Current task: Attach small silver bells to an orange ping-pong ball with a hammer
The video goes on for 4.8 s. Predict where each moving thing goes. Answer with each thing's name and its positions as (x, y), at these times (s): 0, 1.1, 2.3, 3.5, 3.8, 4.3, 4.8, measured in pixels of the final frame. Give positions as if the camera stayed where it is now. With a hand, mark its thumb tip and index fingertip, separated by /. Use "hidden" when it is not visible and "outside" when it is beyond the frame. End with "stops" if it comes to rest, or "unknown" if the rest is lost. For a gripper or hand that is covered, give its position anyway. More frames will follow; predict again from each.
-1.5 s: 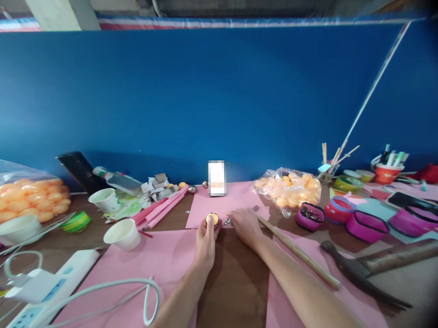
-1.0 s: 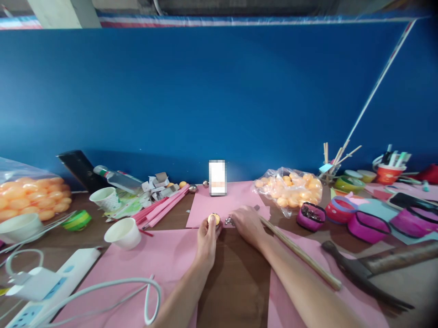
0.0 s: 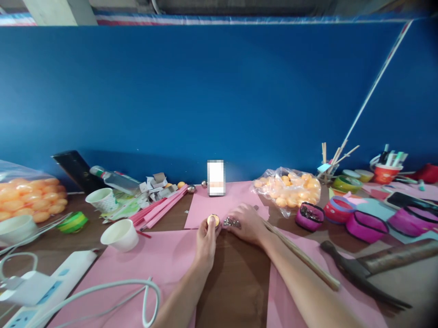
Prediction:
right hand: (229, 227)/(229, 220) (234, 225)/(236, 221) (239, 211)/(237, 216) (238, 211)/(235, 214) (236, 214)/(233, 218) (238, 212)/(236, 217) (228, 227)/(225, 226)

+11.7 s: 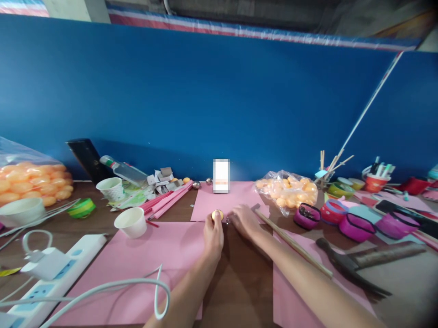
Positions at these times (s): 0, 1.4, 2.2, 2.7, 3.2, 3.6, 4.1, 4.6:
left hand: (218, 212)/(221, 217) (217, 211)/(222, 212) (217, 211)/(222, 212) (220, 211)/(223, 213) (216, 211)/(220, 212) (219, 211)/(224, 212) (226, 215)/(220, 206) (227, 215)/(221, 205)
right hand: (232, 215)/(230, 218) (245, 214)/(245, 217) (243, 220)/(242, 220) (241, 220)/(241, 223) (246, 216)/(243, 217) stops

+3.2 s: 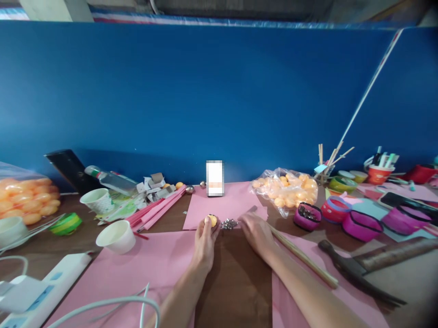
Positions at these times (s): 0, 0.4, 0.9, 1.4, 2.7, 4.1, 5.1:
orange ping-pong ball with silver studs: (212, 221) (214, 221) (217, 221) (218, 221) (223, 225) stops
left hand: (208, 218)/(214, 218) (211, 219)/(217, 218) (219, 222)/(213, 211) (220, 223)/(214, 211) (224, 224)/(220, 215) (229, 230)/(224, 217) (227, 231)/(225, 219)
right hand: (242, 221)/(239, 222) (240, 223)/(237, 224) (241, 222)/(239, 225) (243, 223)/(240, 224) (236, 220)/(233, 223) (231, 226)/(229, 230) (231, 227)/(229, 231)

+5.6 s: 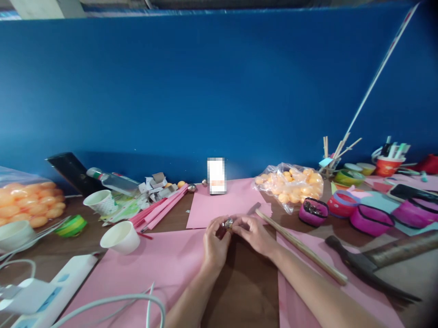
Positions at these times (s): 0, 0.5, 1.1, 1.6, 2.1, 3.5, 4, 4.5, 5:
left hand: (231, 230)/(229, 218) (231, 231)/(230, 219) (232, 230)/(230, 219) (232, 227)/(229, 217) (225, 222)/(224, 215) (234, 227)/(232, 215) (231, 224)/(230, 214) (225, 223)/(228, 217) (221, 220)/(225, 215)
right hand: (234, 226)/(234, 229) (234, 225)/(233, 227) (234, 225)/(233, 226) (235, 222)/(234, 220) (233, 226)/(230, 218) (237, 223)/(234, 216) (238, 220)/(233, 214) (234, 225)/(230, 218) (234, 229)/(230, 217)

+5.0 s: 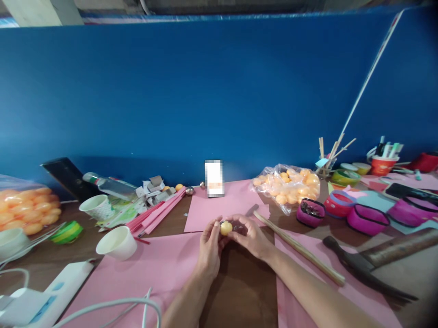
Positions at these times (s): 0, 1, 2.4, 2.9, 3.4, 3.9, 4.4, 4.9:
small hammer with light wooden handle: (297, 246) (297, 246) (297, 246) (297, 246) (281, 233) (259, 248) (257, 245) (261, 237)
right hand: (231, 232)/(227, 219) (232, 227)/(229, 215) (219, 245)/(212, 227) (261, 247)/(252, 227) (287, 237)/(279, 232) (279, 267)/(267, 253) (275, 262)/(265, 250) (275, 259)/(266, 252)

